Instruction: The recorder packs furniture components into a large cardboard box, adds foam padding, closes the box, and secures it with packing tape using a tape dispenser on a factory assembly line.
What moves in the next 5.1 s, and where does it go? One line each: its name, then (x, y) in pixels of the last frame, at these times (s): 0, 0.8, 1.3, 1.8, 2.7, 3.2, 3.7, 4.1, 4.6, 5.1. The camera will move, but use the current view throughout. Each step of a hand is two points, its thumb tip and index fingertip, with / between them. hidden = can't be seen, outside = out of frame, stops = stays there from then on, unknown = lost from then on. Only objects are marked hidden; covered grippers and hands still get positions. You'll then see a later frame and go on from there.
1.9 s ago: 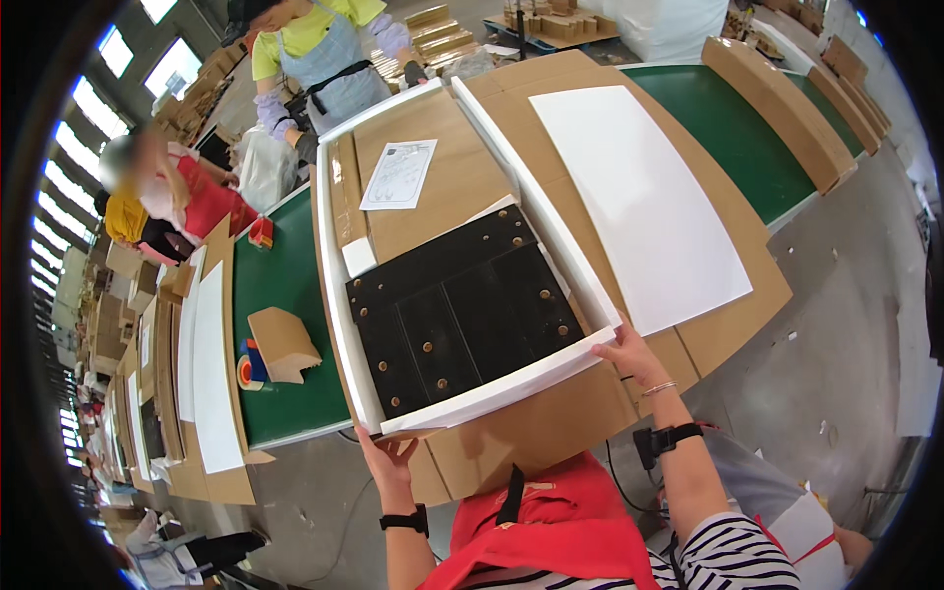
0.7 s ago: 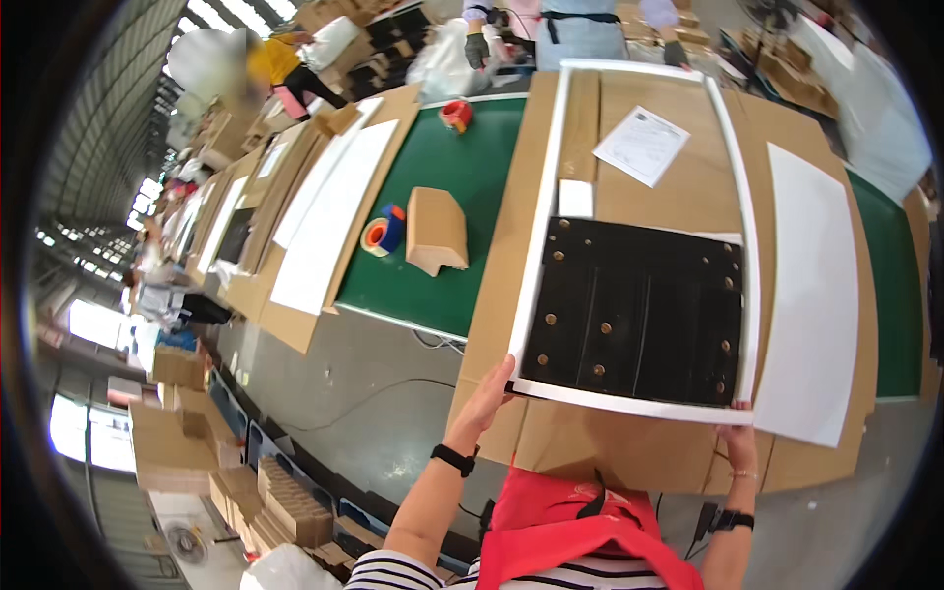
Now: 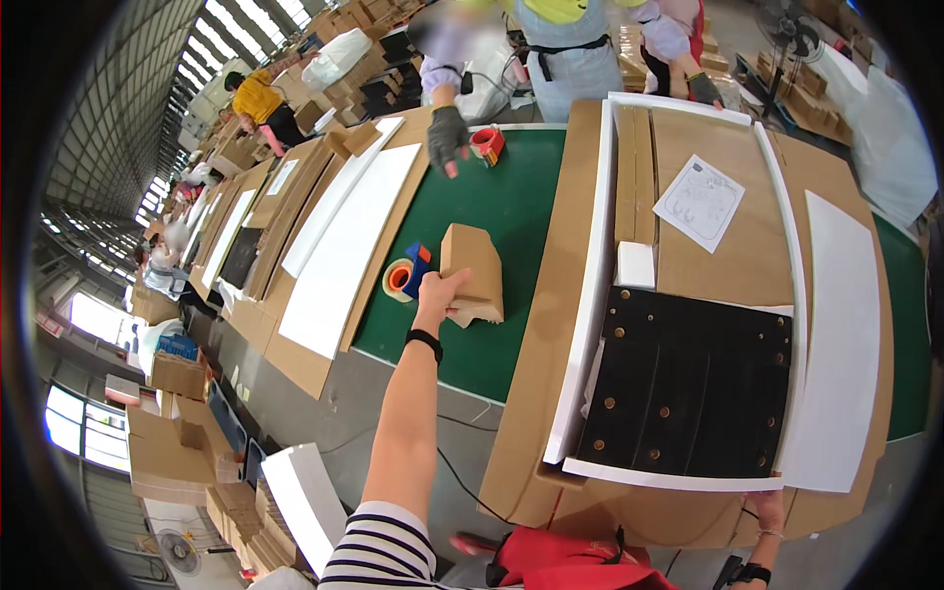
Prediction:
large white foam sheet: (841, 339) (841, 339) (841, 339) (841, 339) (841, 339) (841, 339) (837, 351) (820, 352) (867, 368) (726, 281)
cardboard corner protector: (470, 268) (476, 262) (484, 247) (805, 440) hidden hidden hidden hidden hidden (781, 499)
left hand: (469, 272)/(456, 281) (465, 253)/(452, 268) (459, 247)/(452, 252) (736, 456)/(774, 377) (760, 479)/(764, 460) (759, 475)/(788, 424) (823, 458)/(813, 417) (788, 443)/(763, 408) (850, 420)/(843, 407) (648, 414)/(642, 367)
right hand: (746, 490)/(767, 463) (732, 490)/(755, 464) (730, 489)/(752, 464) (725, 478)/(768, 434) (740, 477)/(763, 451) (780, 442)/(762, 428) (734, 427)/(739, 403) (719, 445)/(729, 426) (754, 450)/(757, 427) (800, 430)/(781, 419)

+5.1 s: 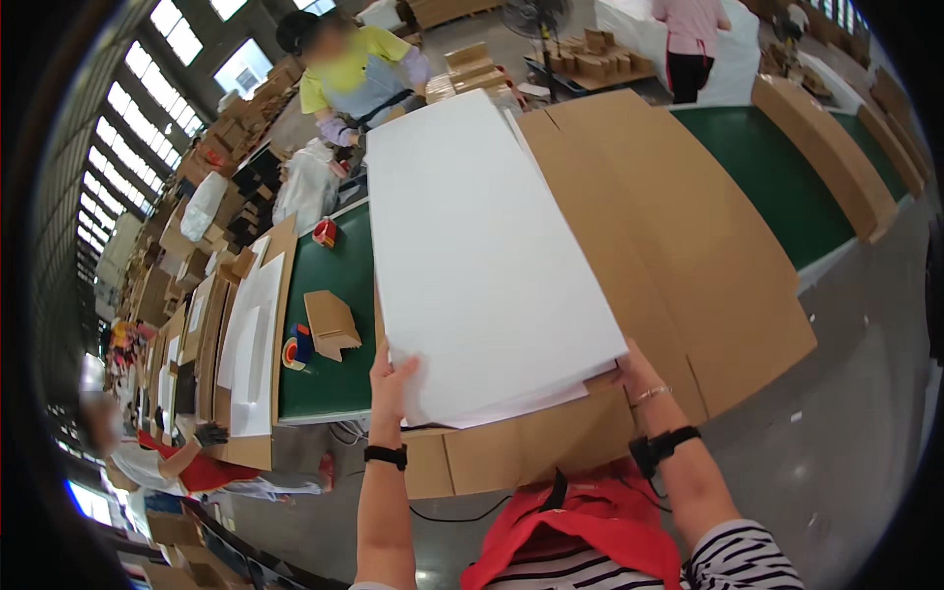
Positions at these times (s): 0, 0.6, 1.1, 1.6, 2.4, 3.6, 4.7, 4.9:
large cardboard box: (583, 280) (583, 280) (583, 280) (583, 280) (591, 293) (619, 315) (487, 309) (490, 299)
large white foam sheet: (479, 251) (488, 265) (481, 255) (484, 268) (496, 270) (496, 270) hidden hidden
cardboard corner protector: (605, 381) (602, 383) hidden hidden (644, 364) (644, 364) hidden hidden
left hand: (416, 360)/(403, 332) (425, 354)/(418, 333) (607, 384)/(597, 330) (621, 371)/(616, 324) (603, 388)/(602, 333) (612, 386)/(612, 331) (482, 456)/(472, 412) (459, 427)/(438, 408)
right hand: (606, 320)/(594, 323) (608, 323)/(606, 322) (620, 321)/(607, 321) (628, 319)/(609, 326) (736, 388)/(723, 388) (733, 472)/(721, 455) (621, 477)/(602, 442) (622, 472)/(608, 441)

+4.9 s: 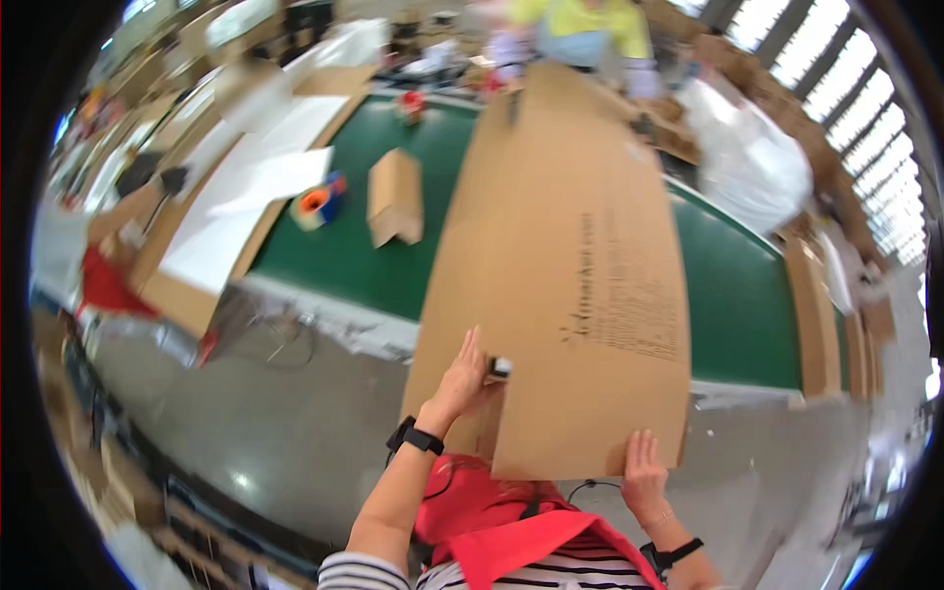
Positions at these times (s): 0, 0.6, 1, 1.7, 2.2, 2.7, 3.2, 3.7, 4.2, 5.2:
large cardboard box: (568, 273) (593, 248) (602, 256) (597, 256) (553, 262) (565, 232) (571, 238) (558, 211) (582, 220) (605, 249)
blue and orange tape dispenser: (317, 202) (317, 202) (317, 202) (317, 202) (317, 202) (317, 202) (317, 202) (317, 202) (320, 205) (511, 295)
left hand: (489, 379)/(477, 351) (480, 364)/(493, 362) (488, 361)/(499, 359) (465, 396)/(457, 374) (503, 382)/(489, 359) (524, 276)/(502, 264) (531, 295)/(506, 278) (560, 278)/(551, 243) (328, 234)/(316, 227) (510, 291)/(493, 303)
right hand: (632, 462)/(635, 432) (515, 356)/(515, 316) (490, 346)/(477, 310) (494, 343)/(509, 341) (490, 347)/(502, 345) (493, 363)/(510, 359) (504, 380)/(544, 326) (517, 390)/(551, 332) (508, 384)/(548, 333) (501, 353)/(565, 351)

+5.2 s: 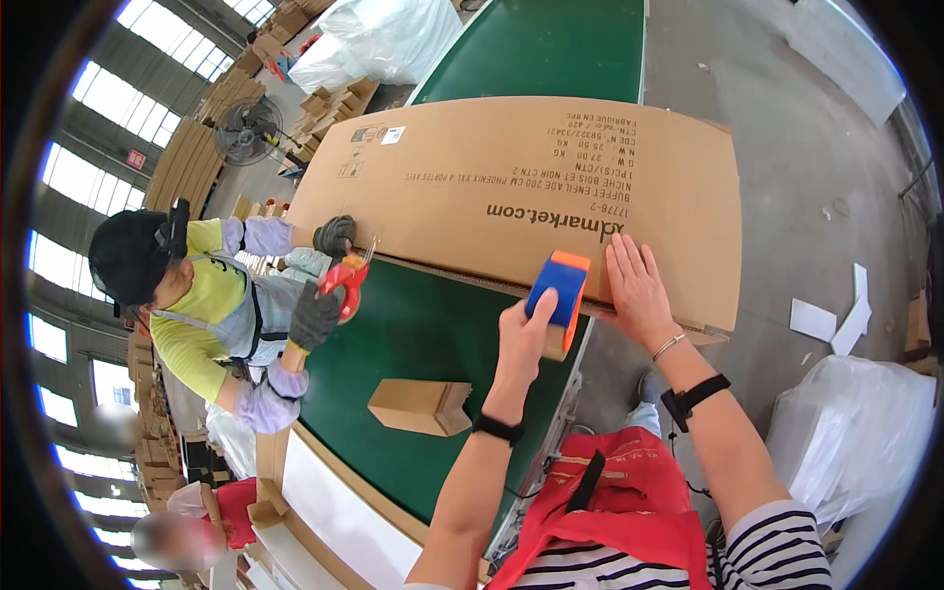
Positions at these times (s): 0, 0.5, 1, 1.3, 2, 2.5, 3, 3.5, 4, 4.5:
large cardboard box: (516, 184) (522, 191) (498, 191) (499, 180) (502, 178) (499, 182) (527, 185) (549, 180) (559, 181) (573, 165)
blue and orange tape dispenser: (556, 302) (556, 341) (535, 354) (453, 254) (440, 366) (479, 336) (490, 354) stops
left hand: (549, 301)/(555, 319) (553, 335)/(551, 352) (533, 338)/(529, 356) (436, 237)/(454, 249) (429, 347)/(436, 362) (518, 331)/(502, 337) (587, 335)/(606, 340) (590, 297)/(630, 312) (595, 323)/(613, 310) (613, 349)/(619, 332)
right hand: (601, 312)/(614, 246) (598, 312)/(579, 265) (585, 302)/(579, 251) (519, 281)/(521, 223) (518, 277)/(497, 234) (513, 276)/(491, 237) (613, 295)/(592, 263) (696, 336)/(693, 309) (737, 296)/(726, 283) (684, 123)/(669, 132)

